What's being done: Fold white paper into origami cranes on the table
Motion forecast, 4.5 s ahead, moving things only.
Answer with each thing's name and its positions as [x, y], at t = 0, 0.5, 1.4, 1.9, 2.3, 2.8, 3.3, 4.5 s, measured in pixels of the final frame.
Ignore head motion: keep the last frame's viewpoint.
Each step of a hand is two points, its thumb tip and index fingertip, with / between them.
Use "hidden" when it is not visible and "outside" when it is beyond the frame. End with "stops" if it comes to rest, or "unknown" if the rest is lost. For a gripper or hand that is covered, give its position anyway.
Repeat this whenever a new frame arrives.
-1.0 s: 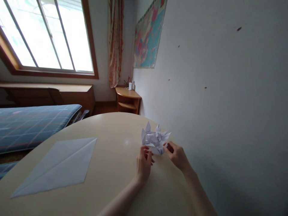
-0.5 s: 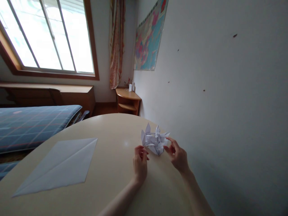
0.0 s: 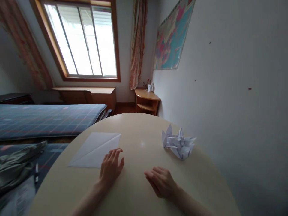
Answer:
square white paper sheet: [97, 149] [105, 149] [130, 147] [131, 149] [137, 158] [140, 161] [139, 164] [135, 155]
left hand: [122, 157]/[123, 153] [113, 171]/[115, 153] [121, 149]/[118, 143] [131, 162]/[133, 159] [128, 175]/[138, 172] [131, 180]/[137, 173] [132, 180]/[137, 175] [107, 161]/[110, 158]
right hand: [148, 177]/[144, 175] [122, 147]/[119, 142] [145, 150]/[144, 145] [149, 149]/[146, 148] [156, 162]/[153, 156] [150, 174]/[144, 169] [149, 178]/[144, 175] [167, 161]/[160, 161]

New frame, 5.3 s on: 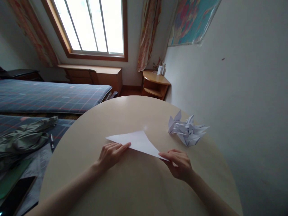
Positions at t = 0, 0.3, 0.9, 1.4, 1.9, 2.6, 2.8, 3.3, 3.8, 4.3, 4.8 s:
square white paper sheet: [137, 143] [139, 145] [142, 154] [138, 154] [143, 151] [148, 171] [155, 169] [155, 163] [153, 164] [156, 159] [158, 160]
left hand: [126, 147]/[130, 144] [131, 150]/[131, 147] [136, 163]/[140, 164] [136, 162]/[136, 163] [128, 154]/[127, 153] [134, 149]/[130, 151] [138, 149]/[135, 152] [141, 158]/[137, 155] [138, 155]/[135, 154] [138, 149]/[136, 151] [137, 150]/[137, 154]
right hand: [164, 158]/[159, 155] [158, 162]/[153, 155] [159, 148]/[165, 138] [152, 159]/[143, 153] [151, 158]/[150, 157] [160, 158]/[165, 166] [162, 154]/[164, 158] [159, 148]/[158, 150] [153, 150]/[155, 145] [158, 146]/[158, 141] [158, 145]/[159, 141]

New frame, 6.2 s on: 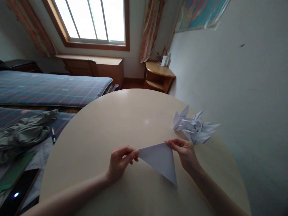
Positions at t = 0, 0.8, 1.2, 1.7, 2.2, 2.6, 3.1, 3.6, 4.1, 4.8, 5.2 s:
square white paper sheet: [162, 159] [158, 173] [158, 173] [153, 166] [152, 163] [149, 157] [146, 147] [146, 146] [142, 142] stops
left hand: [137, 152]/[138, 157] [147, 161]/[146, 162] [146, 161]/[145, 164] [144, 157]/[141, 160] [142, 153]/[138, 156] [139, 149]/[136, 152] [135, 142]/[133, 145] [134, 141]/[132, 143] [132, 137]/[129, 139] [133, 138]/[131, 140] [134, 139]/[132, 141]
right hand: [166, 141]/[166, 143] [158, 151]/[158, 154] [158, 151]/[158, 154] [156, 152]/[157, 157] [157, 153]/[155, 157] [156, 151]/[155, 157] [158, 148]/[158, 156] [158, 147]/[163, 158] [159, 148]/[165, 157] [160, 143]/[161, 148] [158, 145]/[157, 135]

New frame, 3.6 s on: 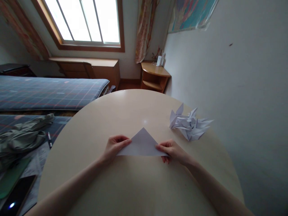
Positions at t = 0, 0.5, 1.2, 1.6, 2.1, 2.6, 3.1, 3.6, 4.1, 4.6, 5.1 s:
square white paper sheet: [143, 145] [139, 141] [140, 140] [141, 140] [142, 149] [145, 149] [148, 154] [150, 149] [148, 150] [144, 149] [143, 147]
left hand: [132, 141]/[130, 143] [129, 138]/[127, 140] [130, 138]/[129, 140] [131, 139]/[130, 141] [130, 142]/[133, 147] [135, 146]/[135, 147] [134, 147]/[136, 138] [145, 181]/[147, 147] [137, 156]/[139, 142] [125, 142]/[137, 139] [135, 160]/[141, 147]
right hand: [155, 145]/[160, 156] [156, 146]/[163, 155] [157, 141]/[158, 146] [155, 143]/[154, 134] [147, 157]/[147, 135] [158, 144]/[152, 150] [155, 142]/[152, 148] [154, 156]/[148, 146] [150, 158]/[147, 148] [158, 148]/[155, 141] [152, 161]/[144, 145]

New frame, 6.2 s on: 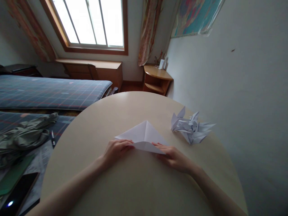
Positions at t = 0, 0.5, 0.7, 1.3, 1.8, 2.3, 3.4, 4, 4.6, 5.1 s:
square white paper sheet: [145, 137] [147, 140] [145, 142] [143, 145] [145, 145] [149, 138] [143, 133] [146, 155] [150, 157] [153, 158]
left hand: [132, 146]/[134, 147] [135, 150]/[141, 146] [139, 156]/[147, 153] [140, 157]/[143, 151] [138, 157]/[142, 154] [126, 141]/[129, 142] [110, 129]/[107, 131] [110, 127]/[112, 129] [120, 147]/[108, 126] [120, 137]/[119, 139]
right hand: [157, 157]/[147, 151] [158, 143]/[158, 146] [157, 144]/[156, 140] [153, 158]/[144, 151] [157, 155]/[149, 152] [165, 145]/[157, 143] [180, 140]/[176, 136] [179, 134]/[175, 130] stops

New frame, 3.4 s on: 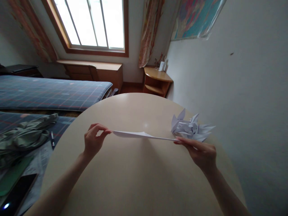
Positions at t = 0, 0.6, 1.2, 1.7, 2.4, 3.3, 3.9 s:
square white paper sheet: [143, 135] [146, 157] [150, 158] [154, 160] [151, 135] [146, 145] [143, 144]
left hand: [111, 130]/[107, 133] [111, 128]/[112, 131] [121, 149]/[109, 127] [121, 138]/[120, 140] [127, 140]/[127, 157] [122, 145]/[135, 144] [129, 155]/[135, 146]
right hand: [181, 142]/[177, 138] [179, 136]/[176, 132] [180, 135]/[177, 132] [179, 135]/[175, 132] [175, 138]/[175, 125] [164, 149]/[159, 138] [166, 151]/[158, 142]

